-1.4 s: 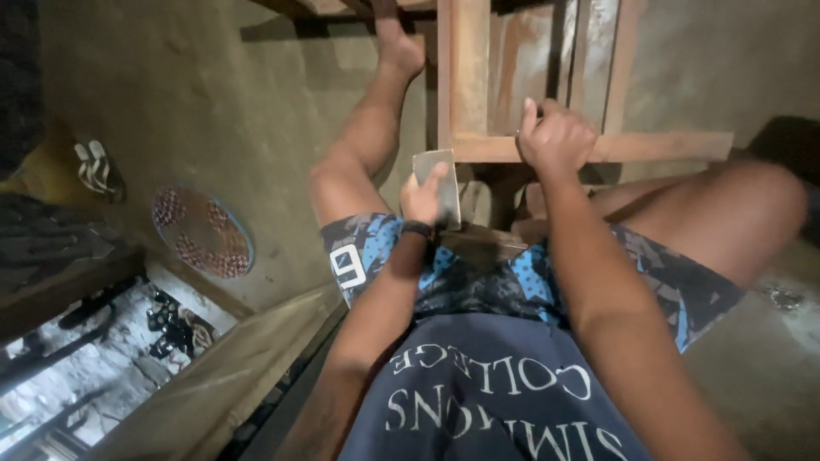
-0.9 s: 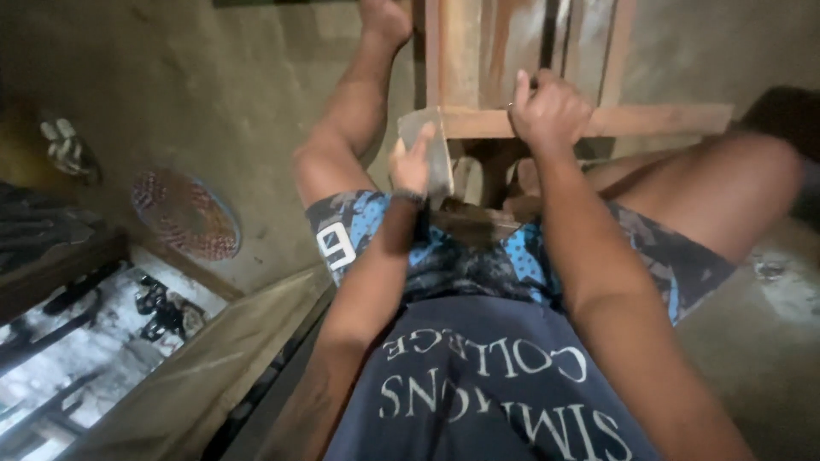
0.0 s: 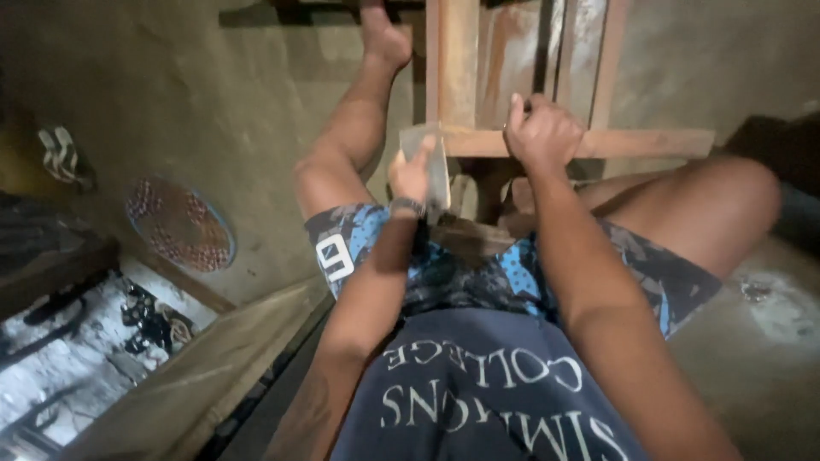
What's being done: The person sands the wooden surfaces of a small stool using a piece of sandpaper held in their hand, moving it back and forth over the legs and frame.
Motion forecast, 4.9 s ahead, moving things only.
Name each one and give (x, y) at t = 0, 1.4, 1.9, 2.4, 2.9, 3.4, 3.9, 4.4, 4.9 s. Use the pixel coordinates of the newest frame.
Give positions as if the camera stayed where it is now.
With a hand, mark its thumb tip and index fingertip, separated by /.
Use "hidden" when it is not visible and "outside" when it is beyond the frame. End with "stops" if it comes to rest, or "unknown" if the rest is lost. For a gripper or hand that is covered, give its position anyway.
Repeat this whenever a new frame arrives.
gray sandpaper sheet: (425, 164) (423, 163) (377, 163) (360, 163) (416, 149) (424, 166) (417, 118) (418, 88) (419, 121)
left hand: (432, 138)/(414, 145) (432, 134)/(412, 146) (358, 153)/(373, 146) (336, 157)/(336, 152) (410, 127)/(389, 128) (432, 146)/(417, 147) (432, 88)/(400, 86) (426, 58)/(396, 58) (429, 90)/(400, 92)
right hand: (518, 98)/(532, 110) (518, 81)/(530, 90) (505, 93)/(513, 87) (449, 197)/(418, 176) (491, 182)/(498, 178) (466, 205)/(467, 194) (472, 207)/(482, 181) (467, 211)/(477, 181) (453, 221)/(464, 190)

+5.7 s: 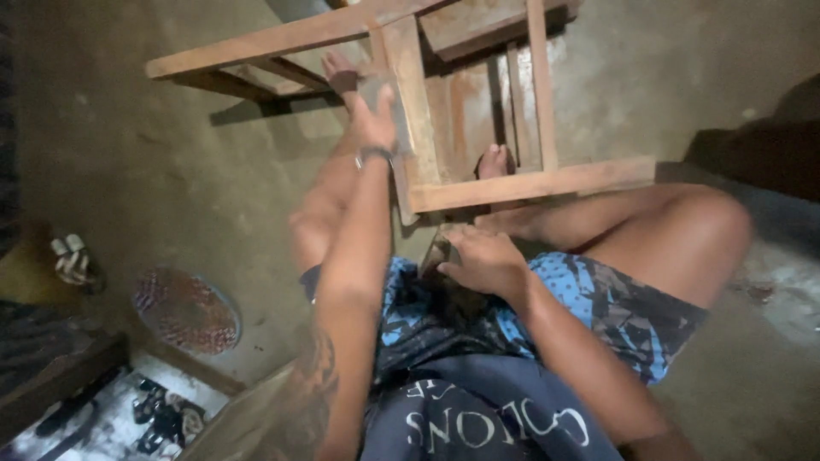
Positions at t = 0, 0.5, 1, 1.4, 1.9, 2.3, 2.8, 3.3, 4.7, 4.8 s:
gray sandpaper sheet: (383, 114) (389, 151) (390, 157) (397, 181) (379, 83) (420, 208) (391, 110) (430, 242) (384, 206) (377, 185)
left hand: (382, 87)/(353, 90) (396, 120)/(369, 124) (381, 127)/(368, 130) (386, 158)/(376, 162) (360, 63)/(371, 81) (403, 206)/(399, 193) (367, 85)/(359, 90) (417, 218)/(423, 213) (401, 210)/(395, 167) (391, 205)/(388, 166)
right hand: (443, 269)/(442, 233) (428, 285)/(432, 255) (433, 285)/(442, 253) (433, 285)/(438, 257) (436, 267)/(441, 236) (433, 285)/(435, 254) (426, 235)/(438, 199) (421, 250)/(429, 222) (443, 233)/(442, 236) (443, 242)/(443, 232)

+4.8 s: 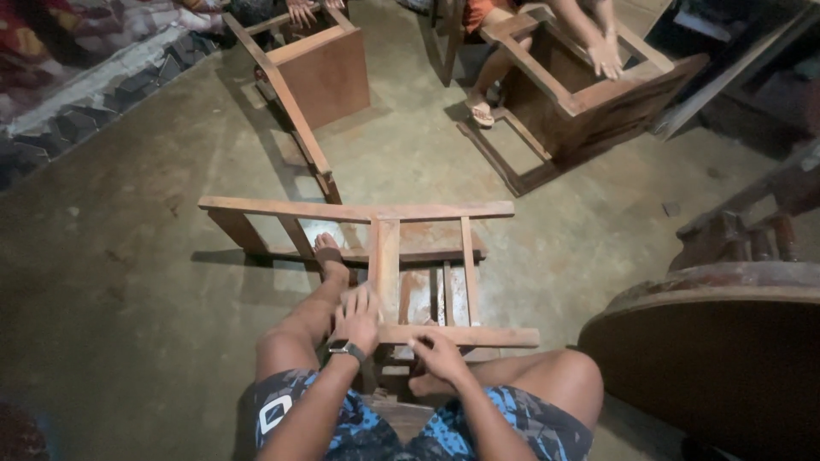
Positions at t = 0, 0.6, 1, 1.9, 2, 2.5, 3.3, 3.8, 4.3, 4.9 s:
gray sandpaper sheet: (361, 301) (367, 287) (365, 297) (366, 310) (363, 334) (368, 284) (367, 289) (368, 342) (365, 296) (369, 350)
left hand: (368, 318)/(373, 290) (373, 316)/(382, 288) (366, 329)/(380, 303) (378, 333)/(380, 315) (371, 365)/(376, 336) (379, 305)/(381, 279) (385, 306)/(382, 289) (386, 359)/(379, 338) (384, 311)/(377, 290) (383, 360)/(375, 338)
right hand: (410, 341)/(409, 339) (400, 368)/(401, 357) (409, 375)/(412, 363) (408, 376)/(401, 358) (402, 376)/(402, 351) (407, 379)/(416, 368) (405, 379)/(411, 366) (397, 374)/(403, 362) (407, 377)/(417, 363) (409, 378)/(416, 370)

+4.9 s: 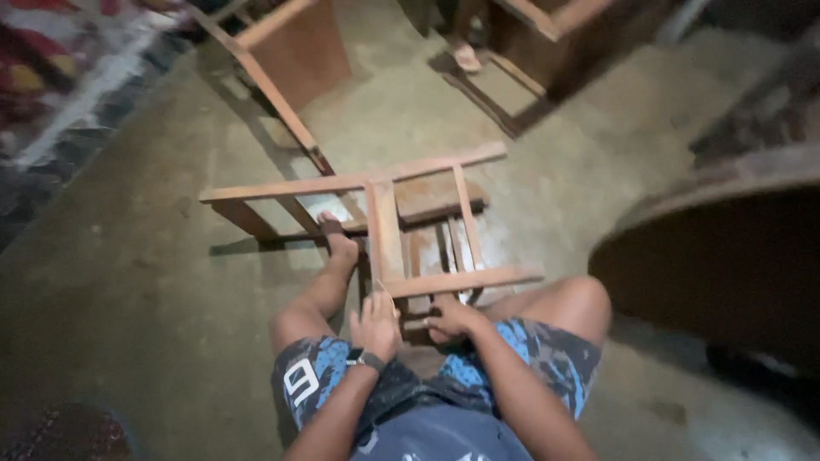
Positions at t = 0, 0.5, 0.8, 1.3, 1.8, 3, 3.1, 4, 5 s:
gray sandpaper sheet: (381, 302) (375, 283) (371, 251) (378, 273) (374, 278) (368, 273) (367, 258) (368, 237) (372, 229)
left hand: (395, 309)/(385, 290) (398, 301)/(386, 282) (395, 269)/(384, 248) (402, 292)/(386, 269) (398, 299)/(386, 279) (385, 289)/(382, 269) (383, 272)/(379, 254) (386, 246)/(383, 235) (392, 238)/(386, 223)
right hand: (421, 321)/(428, 314) (408, 321)/(417, 310) (423, 319)/(432, 312) (410, 314)/(413, 306) (424, 319)/(431, 313) (418, 323)/(422, 311) (420, 323)/(425, 310) (424, 322)/(430, 312) (424, 320)/(432, 307)

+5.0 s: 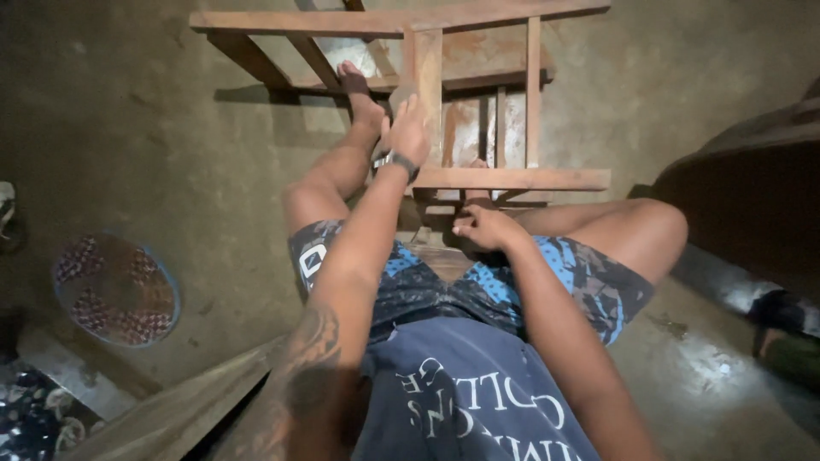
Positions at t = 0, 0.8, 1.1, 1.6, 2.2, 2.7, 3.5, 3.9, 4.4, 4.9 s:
gray sandpaper sheet: (405, 104) (404, 107) (409, 178) (408, 111) (403, 177) (401, 127) (397, 109) (402, 181) (400, 121) (396, 154)
left hand: (429, 119)/(423, 97) (429, 133)/(428, 113) (434, 202)/(427, 174) (435, 125)/(432, 109) (425, 197)/(419, 172) (424, 149)/(422, 128) (426, 123)/(417, 101) (424, 206)/(417, 182) (419, 134)/(413, 118) (420, 173)/(412, 149)
right hand: (454, 227)/(464, 210) (456, 233)/(463, 221) (450, 233)/(454, 217) (454, 232)/(461, 220) (443, 233)/(446, 217) (449, 227)/(456, 213) (457, 228)/(463, 214) (441, 234)/(445, 216) (453, 229)/(462, 214) (443, 234)/(449, 218)

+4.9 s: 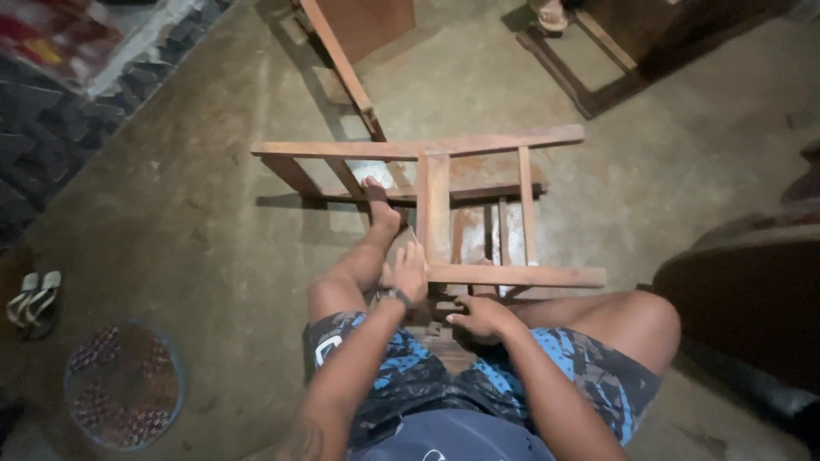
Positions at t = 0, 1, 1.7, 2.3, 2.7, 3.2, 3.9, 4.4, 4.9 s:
gray sandpaper sheet: (406, 248) (409, 223) (409, 261) (411, 247) (408, 223) (430, 251) (398, 245) (405, 202) (418, 258)
left hand: (427, 264)/(420, 244) (424, 240)/(420, 222) (423, 277)/(418, 258) (422, 266)/(420, 246) (417, 234)/(409, 218) (440, 273)/(433, 255) (409, 257)/(399, 242) (409, 203)/(426, 201) (423, 279)/(425, 260)
right hand: (448, 317)/(453, 304) (449, 313)/(455, 297) (445, 311)/(451, 298) (448, 308)/(454, 297) (449, 312)/(454, 298) (459, 310)/(466, 293) (435, 296)/(439, 279) (458, 311)/(463, 298) (451, 317)/(453, 297)

